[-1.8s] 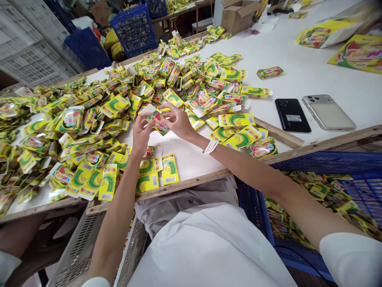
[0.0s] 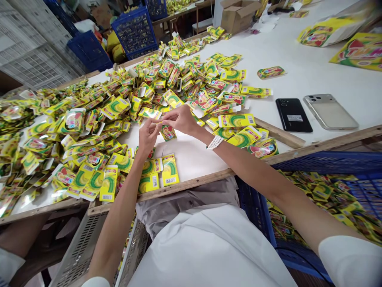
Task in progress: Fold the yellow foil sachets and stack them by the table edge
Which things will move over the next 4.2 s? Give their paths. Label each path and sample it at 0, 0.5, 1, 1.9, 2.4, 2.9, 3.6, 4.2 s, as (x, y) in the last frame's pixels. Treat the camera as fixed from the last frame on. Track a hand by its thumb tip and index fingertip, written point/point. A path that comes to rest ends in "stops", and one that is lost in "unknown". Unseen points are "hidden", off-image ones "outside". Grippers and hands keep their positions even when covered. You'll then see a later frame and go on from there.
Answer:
yellow printed sachet: hidden hidden hidden hidden (192, 105) (180, 124) (162, 128) (169, 129)
left hand: (164, 123)/(161, 125) (163, 125)/(162, 122) (164, 127)/(164, 125) (153, 133)/(151, 126) (155, 133)/(155, 126) (167, 128)/(162, 119) (162, 124)/(157, 120) (166, 125)/(161, 124)
right hand: (159, 122)/(160, 123) (165, 127)/(163, 127) (167, 128)/(170, 128) (188, 118)/(183, 119) (187, 116)/(182, 112) (179, 109)/(171, 111) (158, 127)/(160, 124) unknown

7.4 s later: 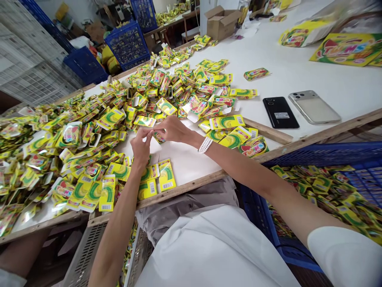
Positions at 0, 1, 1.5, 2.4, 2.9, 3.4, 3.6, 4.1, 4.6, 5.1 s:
left hand: (153, 130)/(152, 133) (154, 131)/(153, 134) (156, 134)/(153, 136) (164, 136)/(158, 129) (162, 137)/(158, 127) (163, 135)/(156, 126) (165, 134)/(153, 126) (167, 134)/(152, 126) (165, 133)/(151, 126) (166, 137)/(160, 128)
right hand: (159, 130)/(154, 133) (158, 131)/(155, 134) (160, 131)/(160, 137) (158, 124)/(159, 129) (157, 125)/(158, 125) (153, 125)/(159, 124) (152, 124)/(158, 123) (153, 126)/(154, 125) (153, 127)/(153, 123) (159, 131)/(152, 120)

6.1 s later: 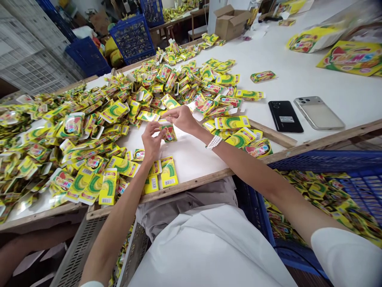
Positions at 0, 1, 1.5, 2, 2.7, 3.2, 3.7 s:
right hand: (166, 119)/(160, 117) (162, 128)/(160, 128) (167, 126)/(161, 129) (167, 128)/(163, 130) (167, 126)/(167, 132) stops

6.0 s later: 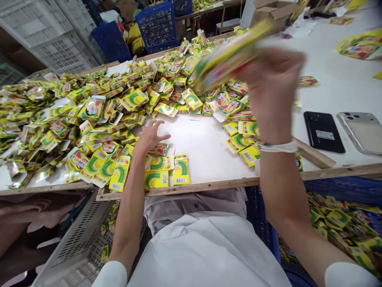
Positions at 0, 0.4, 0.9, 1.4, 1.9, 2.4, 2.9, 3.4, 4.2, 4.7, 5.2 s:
yellow printed sachet: (159, 149) (159, 149) (169, 130) (182, 128) (178, 125) (181, 128) (182, 127) (184, 129) stops
left hand: (170, 135)/(167, 124) (166, 151)/(168, 140) (175, 130)/(169, 120) (185, 128)/(173, 116) (183, 123)/(168, 115) (183, 124)/(173, 118) (183, 125)/(176, 121) (188, 128)/(179, 120) (184, 122)/(180, 125) (184, 127)/(181, 126) (182, 127)/(182, 127)
right hand: (269, 52)/(261, 46) (205, 103)/(201, 91) (178, 129)/(169, 117) (183, 122)/(180, 112) (179, 119)/(178, 105) (182, 121)/(180, 112) (182, 122)/(180, 113) unknown

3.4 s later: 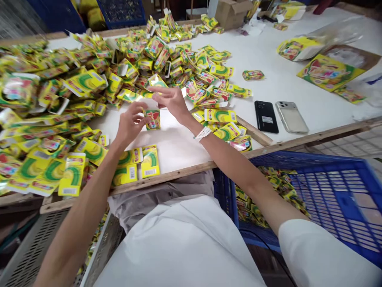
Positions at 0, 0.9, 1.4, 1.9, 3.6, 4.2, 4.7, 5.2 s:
left hand: (155, 118)/(145, 109) (150, 111)/(147, 115) (149, 116)/(148, 116) (148, 116)/(149, 117) (154, 119)/(151, 102) (150, 114)/(139, 109) (150, 116)/(144, 116) (152, 116)/(144, 108)

